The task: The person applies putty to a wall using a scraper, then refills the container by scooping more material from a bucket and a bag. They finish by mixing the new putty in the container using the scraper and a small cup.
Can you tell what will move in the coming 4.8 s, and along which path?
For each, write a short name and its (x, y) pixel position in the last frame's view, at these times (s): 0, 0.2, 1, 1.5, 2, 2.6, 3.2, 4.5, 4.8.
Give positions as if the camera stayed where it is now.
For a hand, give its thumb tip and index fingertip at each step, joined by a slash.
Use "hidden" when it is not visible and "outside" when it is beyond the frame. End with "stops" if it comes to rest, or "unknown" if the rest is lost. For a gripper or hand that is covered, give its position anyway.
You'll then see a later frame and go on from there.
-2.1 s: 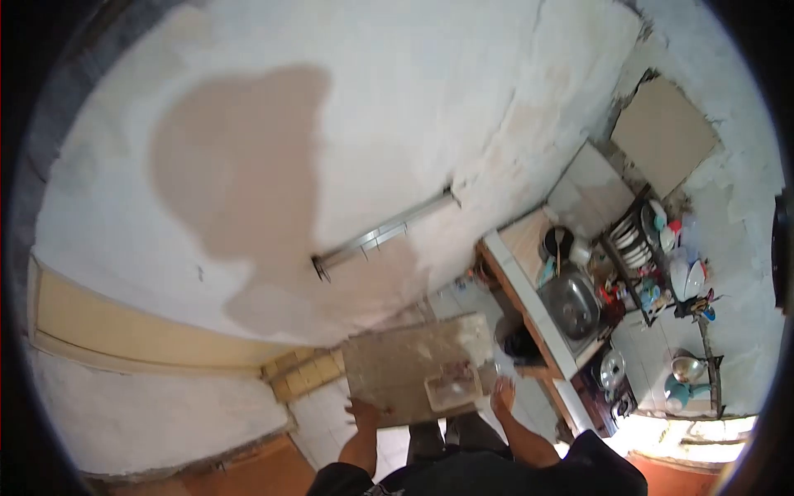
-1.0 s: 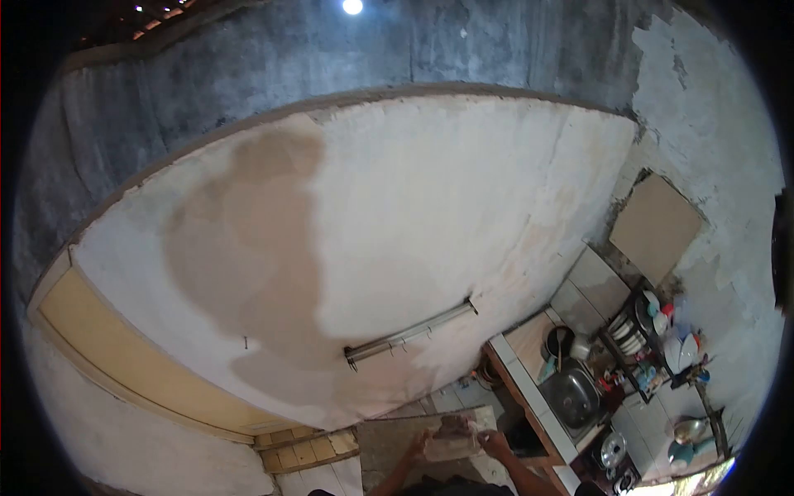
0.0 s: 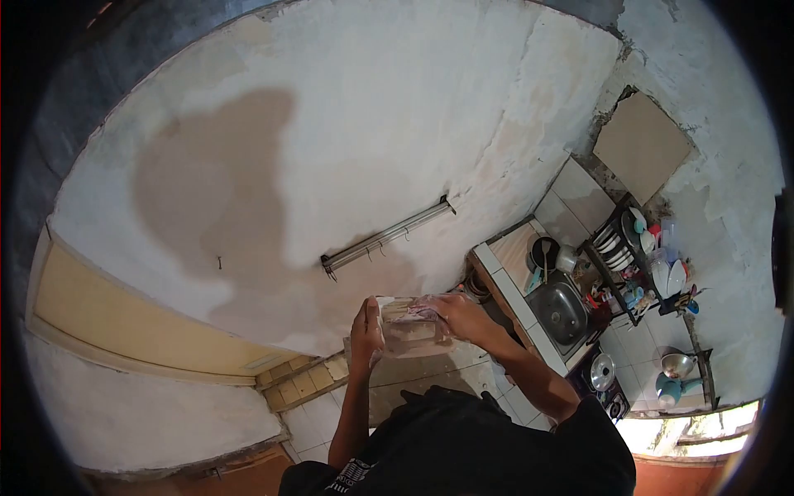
rectangular plastic putty container: (413, 329) (418, 331) (433, 343) (428, 344) (423, 351) (368, 323) (301, 330) (328, 327) (319, 328)
putty-stained scraper with red handle: (419, 310) (421, 314) (441, 323) (431, 331) (433, 351) (427, 294) (263, 53) (337, 63) (229, 92)
left hand: (371, 301)/(381, 309) (373, 304)/(383, 314) (388, 314)/(398, 314) (380, 317)/(394, 312) (381, 317)/(388, 320) (317, 315)/(329, 313) (251, 335)/(268, 325) (275, 326)/(295, 326) (269, 327)/(287, 322)
right hand: (439, 321)/(422, 301) (443, 321)/(425, 302) (455, 327)/(439, 311) (449, 338)/(434, 324) (454, 353)/(428, 340) (439, 284)/(433, 272) (255, 75)/(247, 75) (346, 57)/(357, 42) (239, 103)/(236, 73)

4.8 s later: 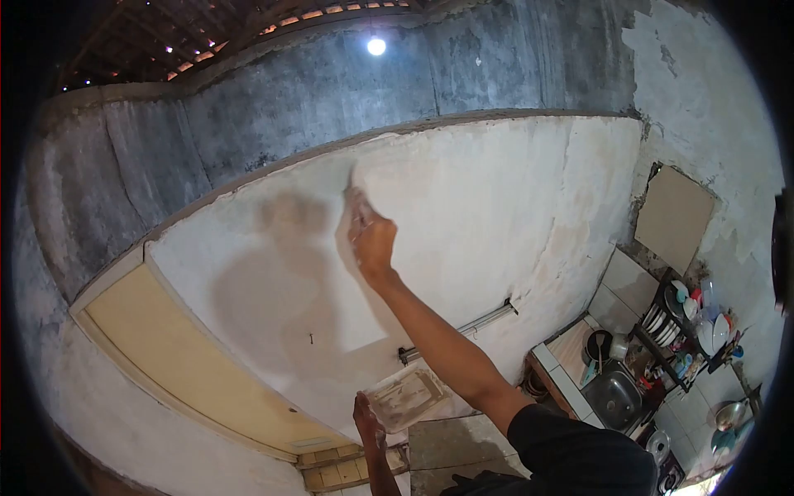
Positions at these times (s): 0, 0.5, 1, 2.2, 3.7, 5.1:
rectangular plastic putty container: (404, 397) (410, 403) (424, 404) (476, 327) (481, 332) (481, 333)
putty-stained scraper with red handle: (355, 202) (419, 155) (339, 211) (558, 172) (541, 199) (514, 209)
left hand: (357, 394)/(371, 394) (358, 400)/(373, 399) (373, 399)/(385, 400) (427, 317)/(436, 315) (441, 332)/(438, 326) (440, 345)/(435, 328)
right hand: (363, 212)/(362, 188) (422, 165)/(425, 144) (339, 210)/(333, 194) (563, 172)/(560, 170) (542, 208)/(540, 203) (525, 211)/(526, 206)

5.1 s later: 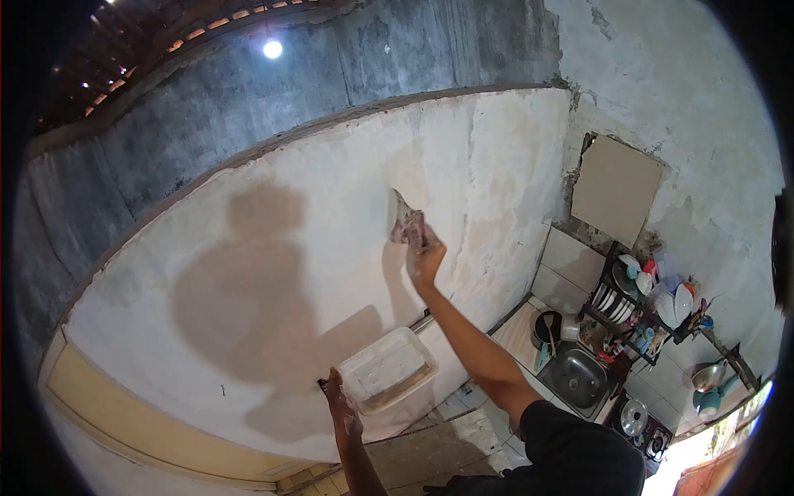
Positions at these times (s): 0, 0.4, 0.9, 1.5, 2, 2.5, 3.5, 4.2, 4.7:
rectangular plastic putty container: (386, 371) (386, 370) (383, 357) (392, 360) (392, 363) (391, 368) (389, 382) (400, 389) (418, 430)
putty-stained scraper with red handle: (404, 221) (392, 203) (405, 161) (387, 160) (409, 132) (394, 141) (399, 150) (389, 214) (418, 426)
left hand: (337, 394)/(335, 370) (332, 390)/(336, 366) (325, 356)/(340, 346) (334, 361)/(345, 353) (331, 365)/(343, 355) (332, 371)/(341, 359) (327, 392)/(338, 377) (337, 390)/(350, 382) (350, 418)/(369, 419)
right hand: (418, 222)/(421, 214) (405, 212)/(403, 200) (410, 170)/(411, 158) (397, 169)/(392, 156) (419, 129)/(420, 130) (406, 149)/(405, 140) (412, 156)/(410, 142) (402, 210)/(393, 210) (436, 420)/(414, 414)

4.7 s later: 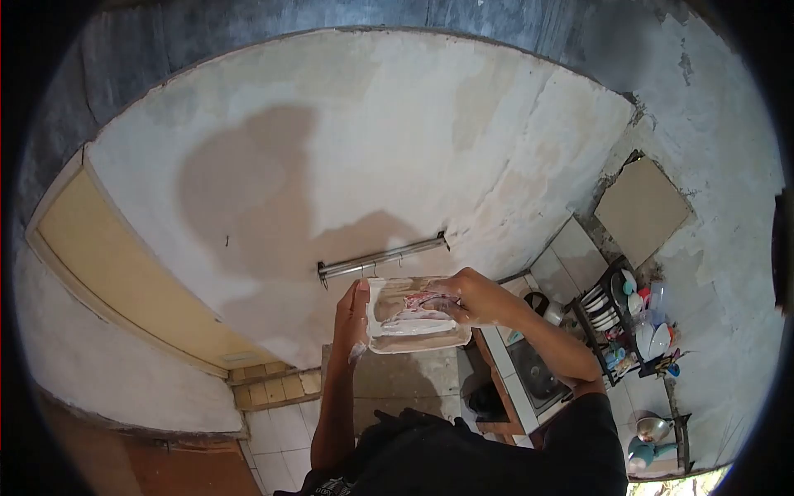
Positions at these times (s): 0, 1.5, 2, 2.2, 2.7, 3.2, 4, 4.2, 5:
rectangular plastic putty container: (417, 315) (395, 336) (375, 334) (369, 331) (375, 331) (384, 338) (378, 335) (378, 334) (403, 290)
putty-stained scraper with red handle: (422, 306) (445, 328) (409, 340) (407, 343) (433, 334) (398, 363) (408, 358) (403, 362) (514, 250)
left hand: (360, 280)/(375, 290) (358, 337)/(363, 323) (348, 347)/(348, 333) (345, 346)/(343, 332) (345, 348)/(345, 334) (352, 354)/(353, 339) (354, 357)/(352, 342) (351, 351)/(349, 337) (348, 274)/(362, 271)
right hand: (440, 307)/(423, 293) (452, 322)/(456, 315) (417, 333)/(420, 331) (411, 337)/(411, 337) (438, 327)/(435, 326) (406, 352)/(404, 353) (413, 351)/(415, 347) (410, 354)/(411, 352) (528, 251)/(520, 245)

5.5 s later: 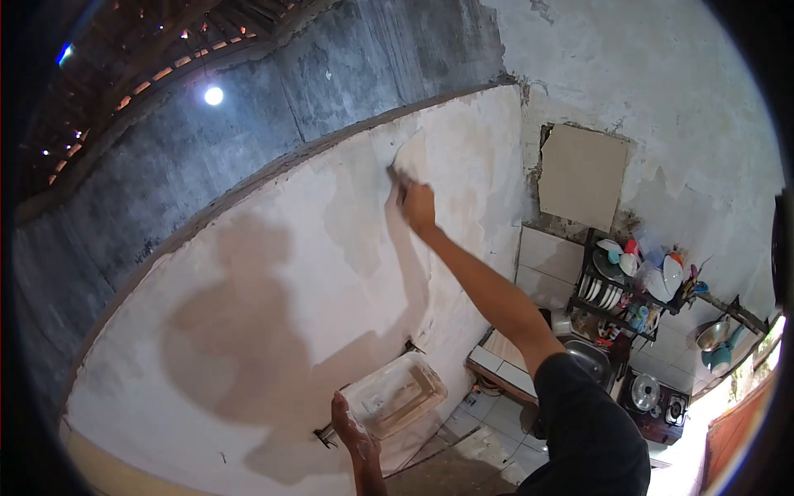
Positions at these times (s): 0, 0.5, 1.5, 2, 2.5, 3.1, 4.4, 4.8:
rectangular plastic putty container: (393, 396) (412, 385) (424, 359) (419, 376) (381, 400) (393, 400) (367, 432) (377, 428)
putty-stained scraper with red handle: (399, 180) (419, 157) (419, 169) (439, 203) (424, 207) (421, 240) (453, 207) (443, 249)
left hand: (334, 401)/(348, 391) (358, 383)/(372, 375) (359, 357)/(376, 351) (356, 381)/(362, 361) (319, 395)/(340, 389) (330, 393)/(350, 387) (300, 426)/(321, 418) (311, 422)/(333, 415)
right hand: (409, 189)/(404, 179) (433, 158)/(434, 160) (437, 169)/(433, 161) (452, 210)/(446, 199) (448, 215)/(436, 206) (436, 244)/(431, 233) (461, 210)/(460, 212) (451, 256)/(450, 250)

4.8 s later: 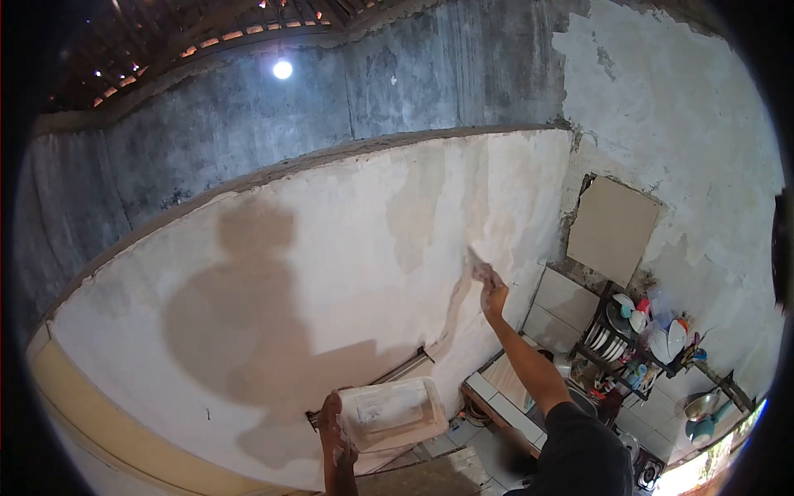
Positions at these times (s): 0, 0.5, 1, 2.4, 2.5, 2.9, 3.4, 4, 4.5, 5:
rectangular plastic putty container: (391, 414) (380, 421) (394, 414) (400, 491) (403, 489) (399, 484) (405, 478) (427, 478) (411, 459) (383, 434)
putty-stained scraper with red handle: (479, 265) (479, 277) (440, 305) (427, 475) (427, 472) (425, 451) (418, 443) (412, 446) (461, 363) (449, 292)
left hand: (327, 396)/(348, 394) (320, 406)/(337, 405) (335, 422)/(346, 400) (338, 471)/(356, 466) (344, 469)/(361, 464) (339, 468)/(356, 466) (352, 465)/(368, 461) (376, 461)/(390, 465) (353, 447)/(370, 445) (329, 455)/(326, 419)
right hand: (485, 273)/(485, 268) (486, 285)/(482, 280) (457, 304)/(453, 303) (445, 479)/(421, 472) (441, 479)/(418, 469) (440, 456)/(444, 448) (432, 446)/(438, 446) (430, 446)/(439, 444) (471, 370)/(471, 361) (455, 296)/(455, 300)

